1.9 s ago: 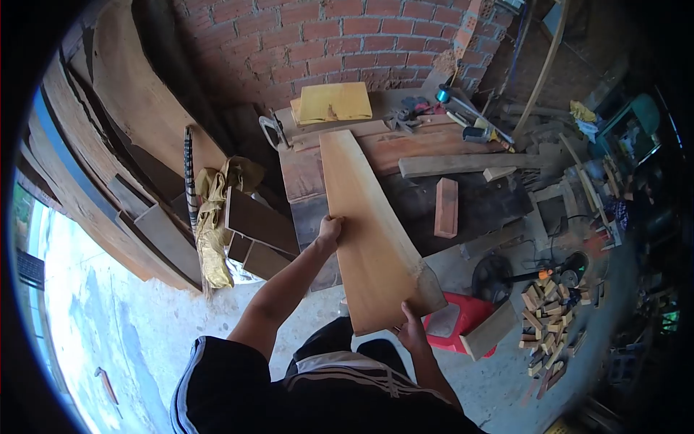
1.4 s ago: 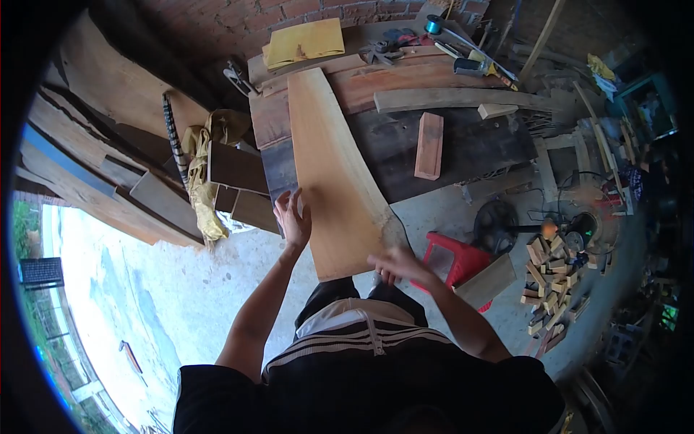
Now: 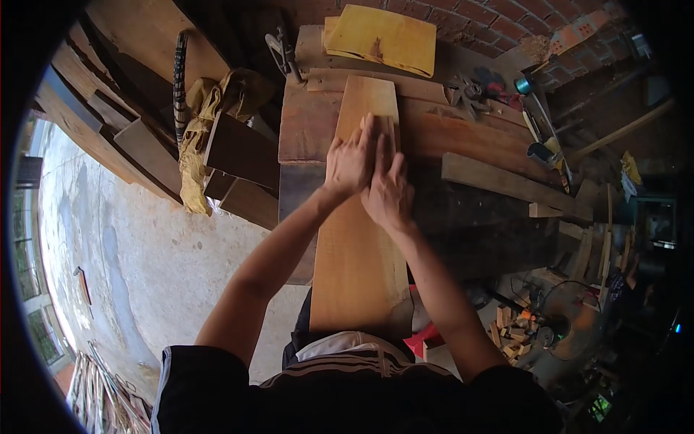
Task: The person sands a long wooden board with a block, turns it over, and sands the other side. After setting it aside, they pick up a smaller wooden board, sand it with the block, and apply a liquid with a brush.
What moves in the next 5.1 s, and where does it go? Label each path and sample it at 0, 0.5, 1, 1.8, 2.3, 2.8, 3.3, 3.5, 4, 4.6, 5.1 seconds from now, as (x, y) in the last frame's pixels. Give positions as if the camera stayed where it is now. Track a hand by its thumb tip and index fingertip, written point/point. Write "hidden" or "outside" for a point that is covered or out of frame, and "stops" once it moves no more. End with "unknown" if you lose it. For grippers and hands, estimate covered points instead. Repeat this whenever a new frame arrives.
reddish sanding block: (380, 141) (347, 247) (356, 124) (321, 272) (354, 277) (383, 281) (395, 123) (382, 195) (368, 212) (341, 239) (339, 194)
left hand: (374, 150)/(365, 114) (347, 266)/(325, 235) (349, 131)/(339, 95) (326, 290)/(303, 260) (362, 105)/(360, 76) (379, 298)/(378, 263) (401, 112)/(395, 85) (385, 210)/(377, 172) (364, 231)/(361, 191) (336, 255)/(326, 221) (336, 204)/(333, 169)
right hand: (365, 181)/(387, 138) (352, 287)/(357, 251) (342, 155)/(357, 114) (333, 304)/(324, 272) (354, 132)/(376, 95) (379, 310)/(396, 281) (388, 139)/(412, 103) (376, 236)/(399, 198) (359, 247)/(377, 210) (333, 280)/(349, 239) (330, 226)/(353, 187)

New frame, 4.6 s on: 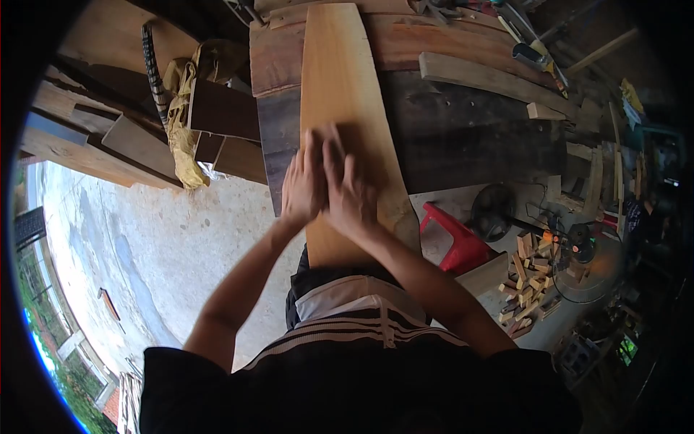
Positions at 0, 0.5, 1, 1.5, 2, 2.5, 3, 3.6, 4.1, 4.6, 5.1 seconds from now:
reddish sanding block: (327, 154) (317, 110) (327, 71) (317, 147) (326, 30) (341, 170) (345, 48) (327, 176) (320, 185) (312, 195) (326, 22)
left hand: (323, 168)/(305, 132) (312, 114)/(302, 81) (319, 78)/(317, 46) (313, 153)/(298, 119) (321, 32)/(315, 8) (361, 195)/(347, 152) (356, 20)/(348, 1) (342, 193)/(321, 150) (329, 45)/(325, 18) (330, 212)/(302, 177) (338, 23)/(326, 2)
right hand: (325, 197)/(331, 144) (310, 137)/(324, 90) (300, 99)/(330, 56) (304, 183)/(322, 135) (306, 54)/(329, 15) (344, 193)/(356, 155) (322, 28)/(341, 5) (324, 195)/(339, 156) (298, 31)/(328, 7) (311, 216)/(316, 178) (313, 36)/(337, 6)

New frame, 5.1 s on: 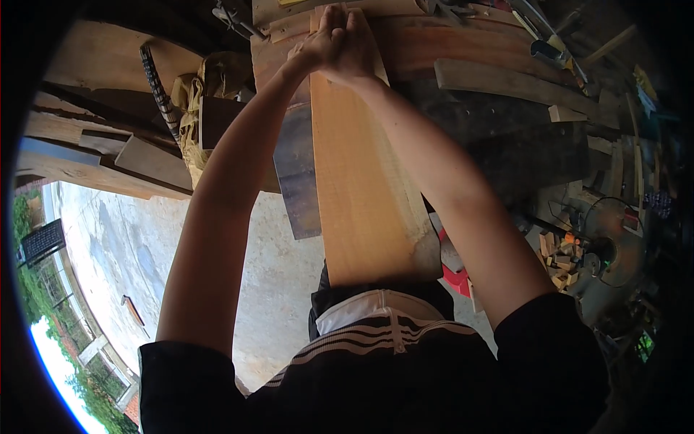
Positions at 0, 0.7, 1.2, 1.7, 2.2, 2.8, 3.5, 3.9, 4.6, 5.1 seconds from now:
long tapered wooden board: (358, 146) (358, 146) (358, 146) (358, 146) (358, 146) (362, 157) (459, 203) (397, 232) (389, 197) (380, 178)
reddish sanding block: (331, 30) (391, 161) (370, 63) (388, 185) (381, 46) (478, 146) stops
left hand: (343, 32)/(327, 9) (401, 184)/(383, 137) (377, 71)/(362, 36) (404, 209)/(381, 160) (386, 38)/(363, 16) (323, 228)/(296, 206) (429, 249)/(421, 219) (390, 269)/(414, 256) (370, 258)/(373, 239) (366, 248)/(351, 224)
right hand: (317, 50)/(339, 15) (385, 180)/(406, 139) (356, 82)/(370, 40) (382, 207)/(400, 164) (374, 63)/(381, 19) (430, 229)/(448, 202) (479, 323)/(502, 290) (392, 330)/(392, 307) (454, 255)/(457, 248) (442, 241)/(450, 235)

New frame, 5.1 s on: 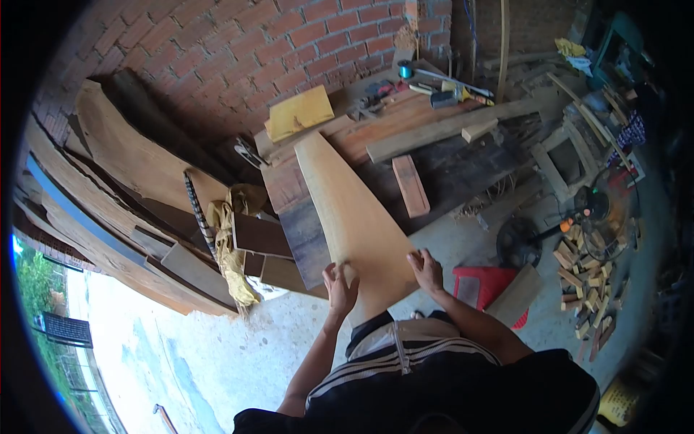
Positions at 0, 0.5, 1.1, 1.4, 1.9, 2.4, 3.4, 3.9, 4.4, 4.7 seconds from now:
long tapered wooden board: (354, 230) (357, 228) (347, 203) (347, 203) (347, 203) (347, 203) (351, 195) (347, 218) (351, 210) (352, 210)
reddish sanding block: (411, 186) (410, 187) (369, 244) (343, 200) (322, 162) (350, 235) (398, 218) (397, 245) (392, 239) (390, 234)
left hand: (355, 278)/(341, 263) (364, 292)/(360, 270) (370, 248)/(341, 236) (340, 200)/(315, 192) (317, 165)/(298, 156) (345, 239)/(318, 223) (342, 219)/(319, 209) (347, 253)/(322, 246) (348, 250)/(323, 238) (350, 256)/(326, 241)
right hand: (408, 255)/(418, 253) (411, 212)/(428, 188) (372, 262)/(368, 233) (342, 215)/(336, 186) (314, 179)/(312, 151) (350, 254)/(337, 220) (391, 225)/(406, 193) (394, 261)/(395, 224) (390, 256)/(390, 219) (388, 251)/(388, 214)

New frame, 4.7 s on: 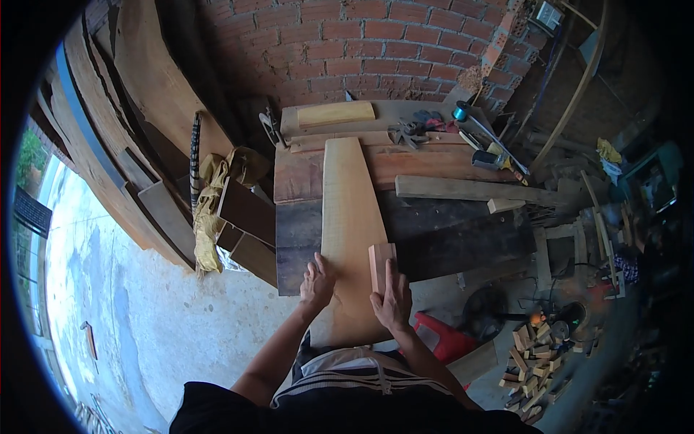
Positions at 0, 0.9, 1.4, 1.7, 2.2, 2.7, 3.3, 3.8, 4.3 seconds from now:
reddish sanding block: (384, 276) (362, 202) (357, 181) (369, 279) (364, 161) (344, 271) (340, 189) (336, 220) (347, 206)
left hand: (335, 280)/(316, 255) (361, 211)/(345, 185) (358, 183)/(343, 162) (366, 297)/(353, 263) (362, 148)/(352, 130) (341, 288)/(327, 257) (336, 197)/(325, 175) (335, 236)/(323, 207) (346, 219)/(336, 191)
right hand: (377, 295)/(393, 262) (360, 224)/(366, 189) (355, 202)/(362, 169) (370, 303)/(372, 269) (353, 160)/(364, 134) (347, 299)/(343, 261) (333, 215)/(339, 182) (333, 244)/(334, 209) (343, 227)/(346, 195)

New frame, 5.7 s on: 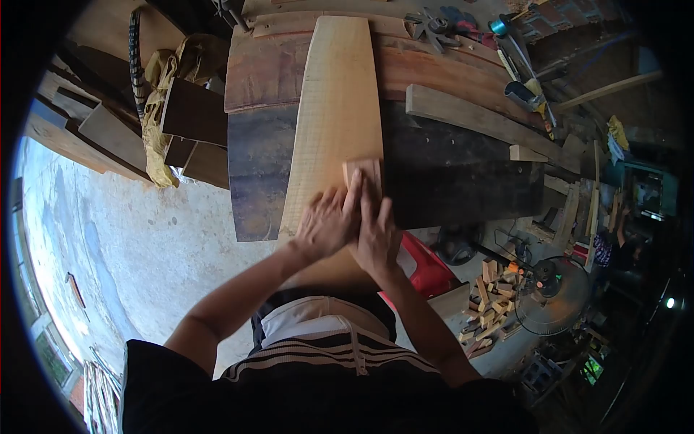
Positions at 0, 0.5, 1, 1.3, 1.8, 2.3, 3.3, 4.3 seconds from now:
long tapered wooden board: (338, 146) (338, 146) (338, 146) (338, 146) (338, 146) (354, 66) (354, 80) (105, 299)
reddish sanding block: (364, 190) (367, 57) (333, 173) (336, 41) (331, 228) (362, 73) (462, 174) (462, 174)
left hand: (355, 214)/(353, 168) (365, 59)/(361, 26) (327, 203)/(317, 156) (335, 33)/(326, 10) (327, 252)/(314, 209) (353, 77)/(349, 40) (317, 146)/(297, 131) (136, 432)/(127, 426)
right hand: (354, 221)/(368, 176) (348, 73)/(369, 37) (329, 208)/(333, 162) (321, 49)/(337, 16) (333, 258)/(334, 220) (347, 86)/(360, 46) (398, 161)/(420, 140) (254, 214)/(247, 193)

